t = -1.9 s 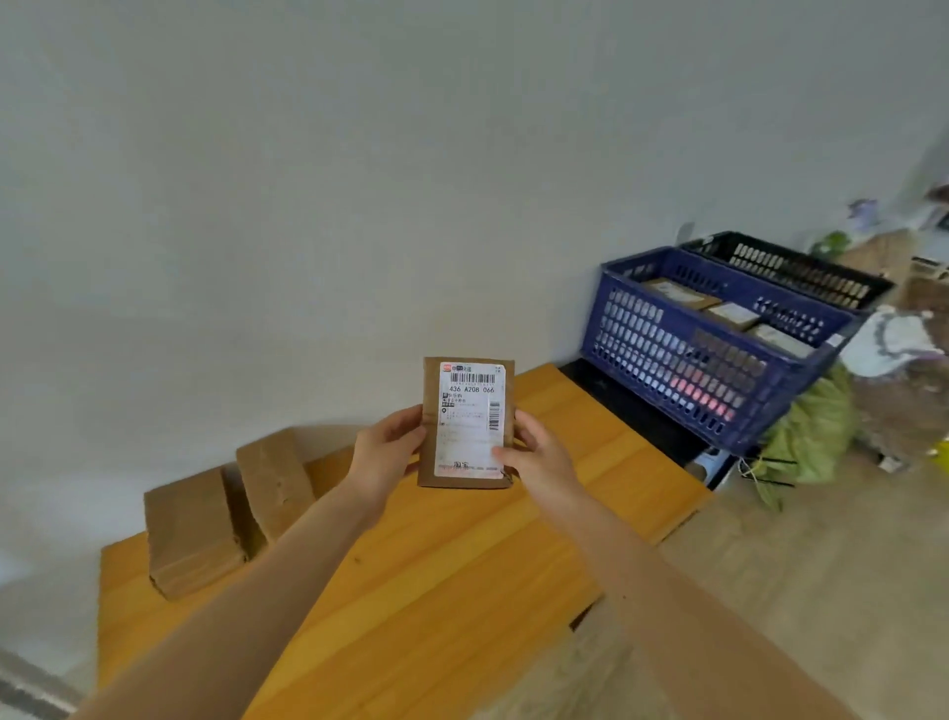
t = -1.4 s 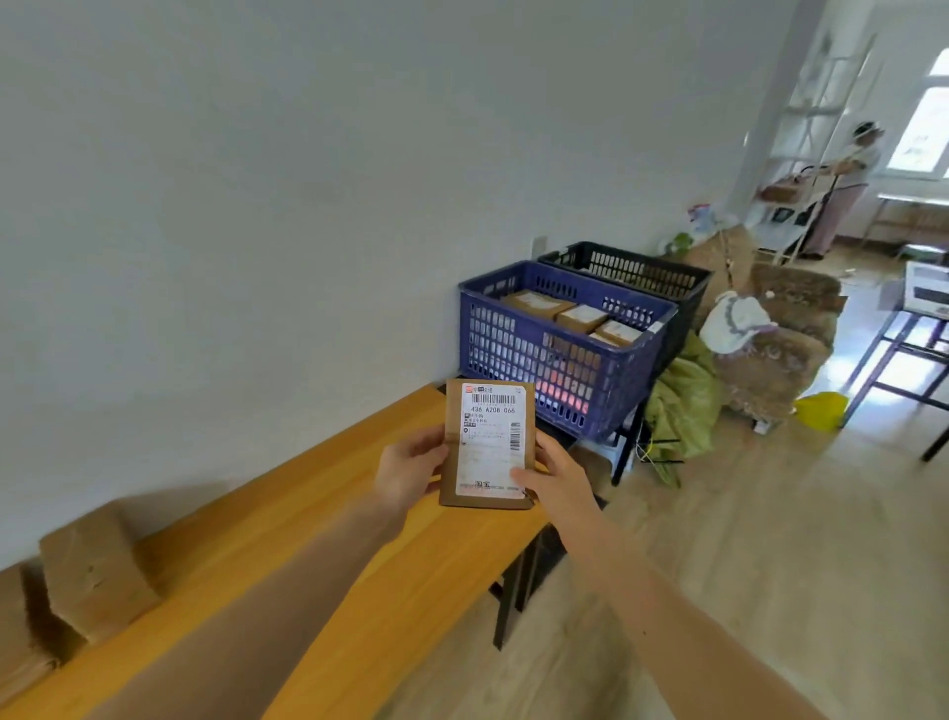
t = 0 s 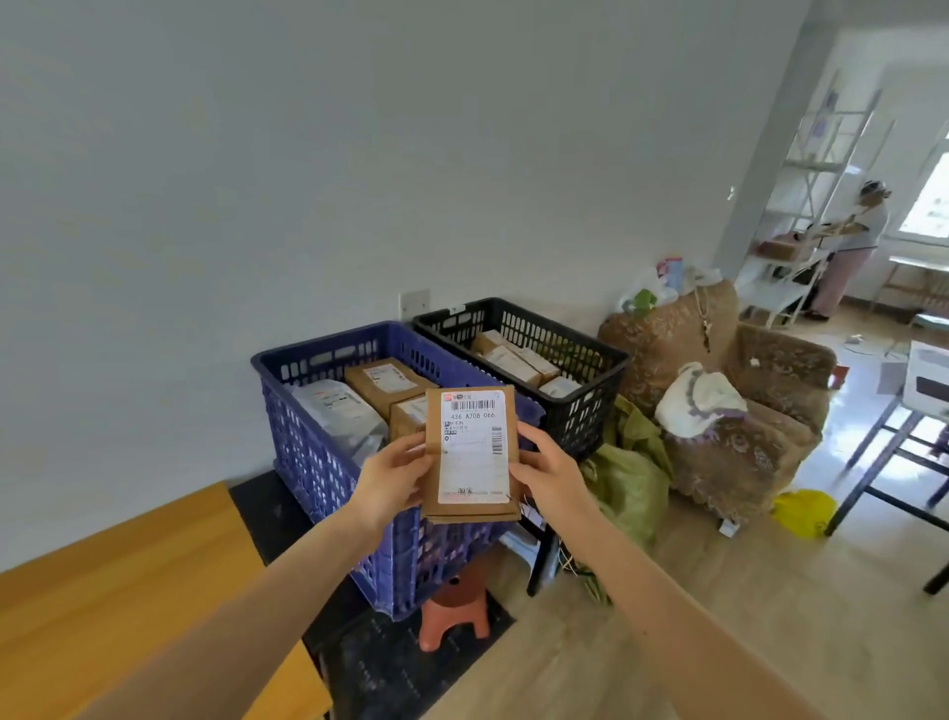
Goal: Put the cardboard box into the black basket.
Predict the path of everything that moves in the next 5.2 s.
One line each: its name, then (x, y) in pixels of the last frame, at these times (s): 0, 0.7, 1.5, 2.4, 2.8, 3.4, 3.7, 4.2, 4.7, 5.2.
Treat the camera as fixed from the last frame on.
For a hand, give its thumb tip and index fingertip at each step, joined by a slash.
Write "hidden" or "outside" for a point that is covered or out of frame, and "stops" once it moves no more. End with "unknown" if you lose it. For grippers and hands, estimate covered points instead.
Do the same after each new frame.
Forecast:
cardboard box with red-logo label: (472, 453) (459, 380) (405, 428) (397, 448) (397, 451) (397, 449) (398, 447) (400, 460) (400, 465) (400, 467)
left hand: (429, 453)/(437, 435) (415, 390)/(416, 370) (387, 428)/(368, 408) (386, 465)/(348, 417) (385, 466)/(346, 416) (402, 463)/(343, 419) (423, 455)/(343, 412) (418, 471)/(354, 431) (395, 491)/(362, 426) (391, 491)/(356, 431)
right hand: (509, 462)/(506, 422) (475, 393)/(468, 359) (426, 443)/(409, 407) (408, 451)/(386, 420) (402, 444)/(393, 425) (399, 438)/(389, 419) (397, 437)/(390, 419) (406, 449)/(387, 429) (400, 457)/(377, 432) (397, 464)/(381, 441)

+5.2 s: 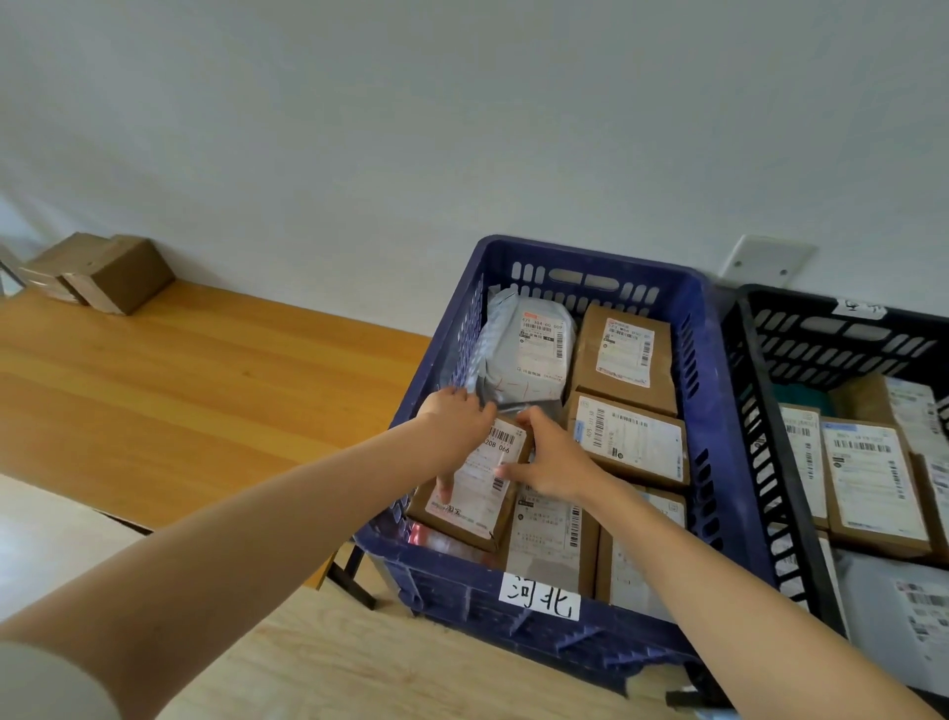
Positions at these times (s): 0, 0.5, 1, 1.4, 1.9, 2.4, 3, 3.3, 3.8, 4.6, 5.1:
cardboard box with red-logo label: (474, 480) (475, 480) (474, 460) (470, 463) (460, 506) (464, 503) (463, 499) (450, 499) (450, 499) hidden hidden
left hand: (448, 493)/(487, 391) (456, 476)/(488, 401) (425, 507)/(453, 486) (429, 496)/(474, 480) (407, 508)/(478, 492) (422, 513)/(492, 518) (436, 509)/(490, 506) (428, 407)/(483, 389) (125, 329)/(167, 292) outside outside/(2, 282)
right hand: (492, 469)/(505, 426) (468, 454)/(485, 418) (464, 442)/(476, 430) (459, 449)/(468, 428) (445, 486)/(456, 456) (525, 522)/(463, 451) (526, 517)/(471, 464) (480, 401)/(465, 370) (254, 326)/(263, 304) (67, 311)/(74, 301) (74, 298)/(80, 291)

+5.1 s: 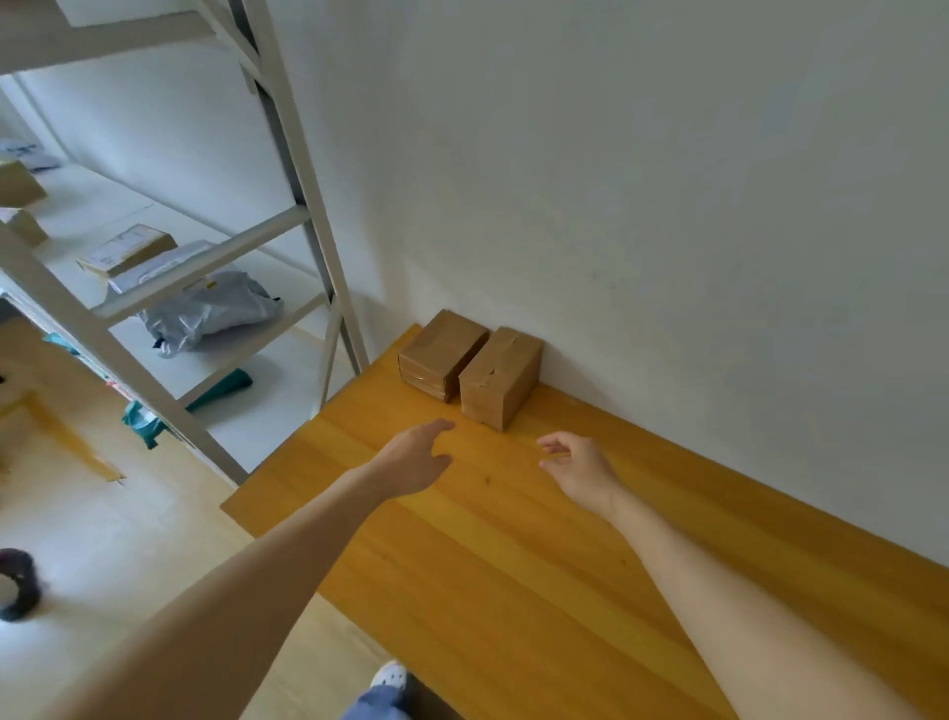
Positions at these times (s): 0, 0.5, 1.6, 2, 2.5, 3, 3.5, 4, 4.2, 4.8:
narrow cardboard box with blue-logo label: (501, 377) (501, 377) (519, 380) (531, 385) (559, 445) (581, 478) (559, 464) (586, 587) (660, 719) hidden
left hand: (449, 450)/(453, 416) (448, 389)/(449, 375) (491, 380)/(477, 410) (502, 385)/(494, 392) (516, 442)/(526, 444) (534, 489)/(535, 448) (485, 484)/(513, 421) (511, 592)/(552, 515) (572, 714)/(625, 621) unknown
right hand: (541, 458)/(535, 442) (507, 413)/(517, 397) (509, 372)/(546, 398) (522, 378)/(550, 408) (594, 486)/(585, 477) (605, 508)/(591, 478) (531, 519)/(578, 468) (551, 644)/(654, 607) outside unknown

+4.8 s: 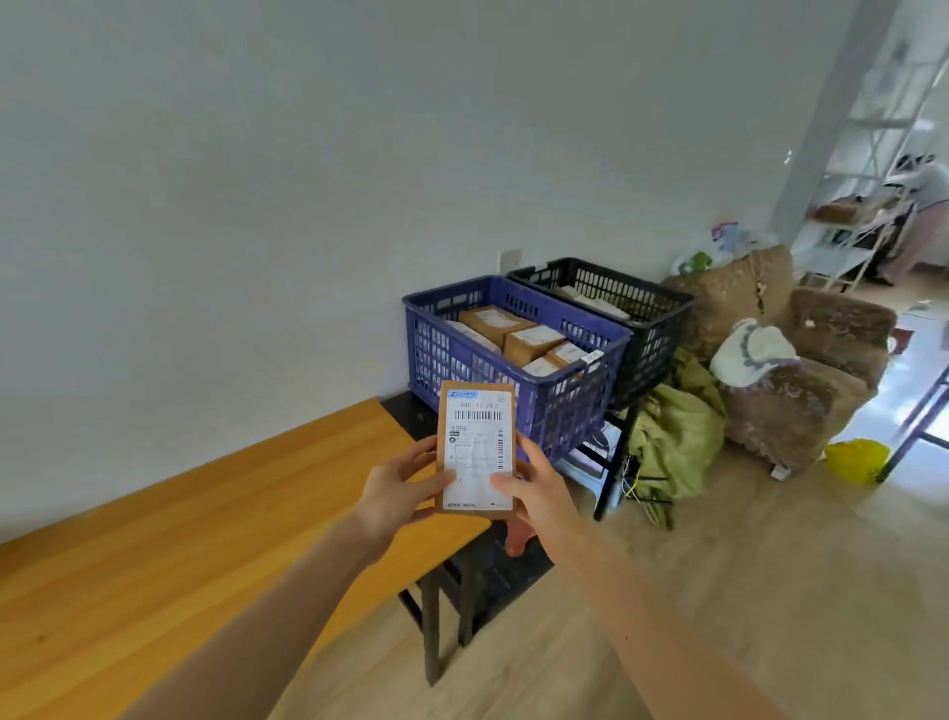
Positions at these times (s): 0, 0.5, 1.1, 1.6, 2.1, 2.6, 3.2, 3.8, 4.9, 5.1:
narrow cardboard box with blue-logo label: (477, 448) (672, 412) (723, 340) (727, 299) (710, 262) (654, 248) (589, 255) (578, 263) (564, 284) (563, 287)
left hand: (455, 468)/(444, 433) (653, 427)/(637, 397) (709, 351)/(698, 334) (717, 307)/(707, 296) (704, 275)/(683, 263) (644, 259)/(629, 252) (582, 266)/(563, 254) (570, 273)/(553, 266) (560, 292)/(542, 290) (559, 296)/(542, 294)
right hand: (489, 482)/(500, 432) (680, 445)/(684, 405) (733, 362)/(735, 336) (733, 314)/(732, 295) (712, 275)/(705, 260) (655, 261)/(645, 248) (595, 264)/(585, 251) (582, 272)/(573, 261) (570, 288)/(561, 285) (568, 290)/(559, 285)

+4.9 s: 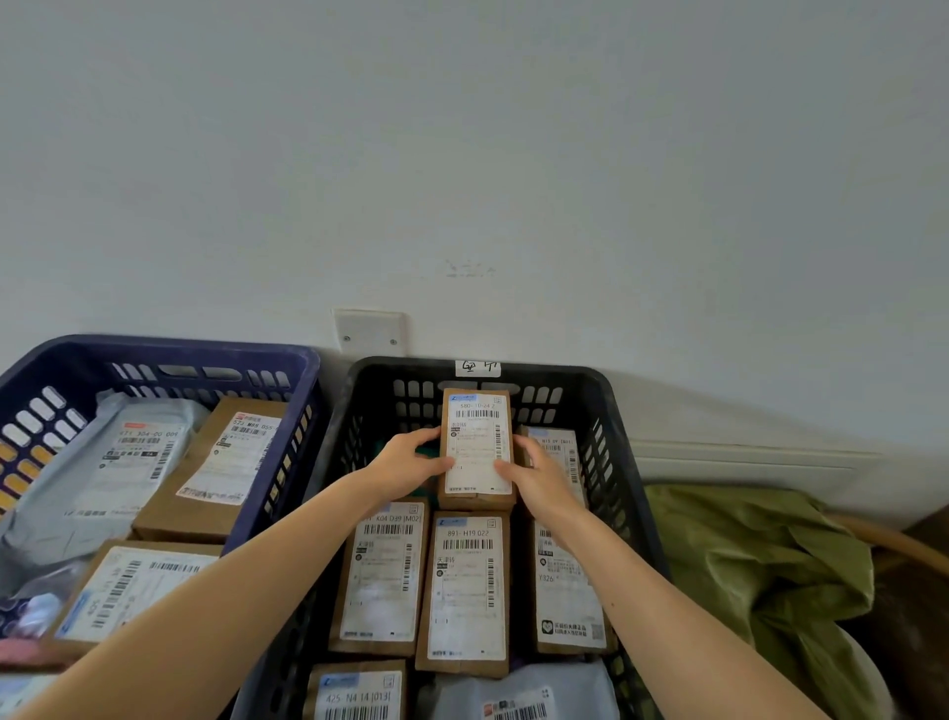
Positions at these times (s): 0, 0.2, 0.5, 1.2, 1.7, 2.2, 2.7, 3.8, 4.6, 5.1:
left hand: (451, 463)/(439, 425) (450, 467)/(440, 432) (459, 472)/(454, 409) (463, 503)/(461, 424) (474, 487)/(465, 435) (476, 487)/(468, 437) (432, 446)/(421, 397) outside outside outside
right hand: (495, 460)/(506, 432) (490, 464)/(504, 430) (478, 462)/(474, 409) (468, 493)/(478, 427) (474, 476)/(485, 428) (477, 476)/(486, 430) (459, 427)/(463, 387) outside outside outside

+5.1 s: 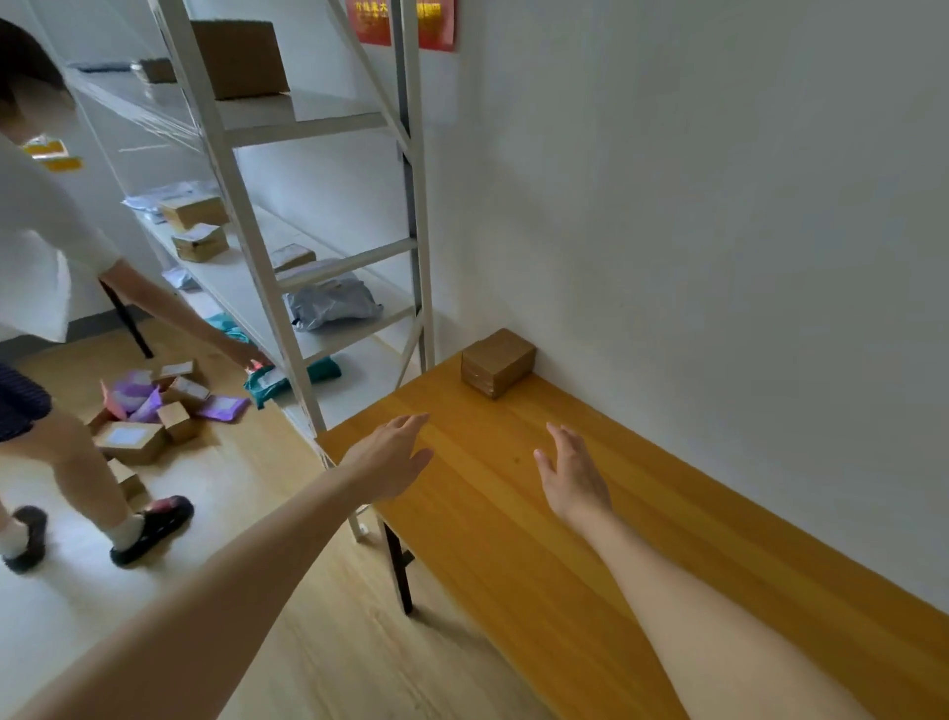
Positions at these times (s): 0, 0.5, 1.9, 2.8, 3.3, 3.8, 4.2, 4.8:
wider taped cardboard box with label: (497, 362) (497, 362) (502, 360) (511, 337) (529, 333) (534, 337) (537, 319) (554, 337)
left hand: (435, 441)/(429, 402) (433, 375)/(436, 341) (476, 349)/(473, 354) (493, 322)/(498, 333) (505, 315)/(513, 333) (504, 333)/(512, 326) (505, 309)/(512, 299) (515, 320)/(532, 314)
right hand: (538, 445)/(550, 418) (510, 386)/(526, 374) (499, 368)/(515, 357) (522, 327)/(518, 337) (552, 336)/(536, 337) (543, 327)/(545, 337) (551, 322)/(565, 318) (559, 342)/(567, 328)

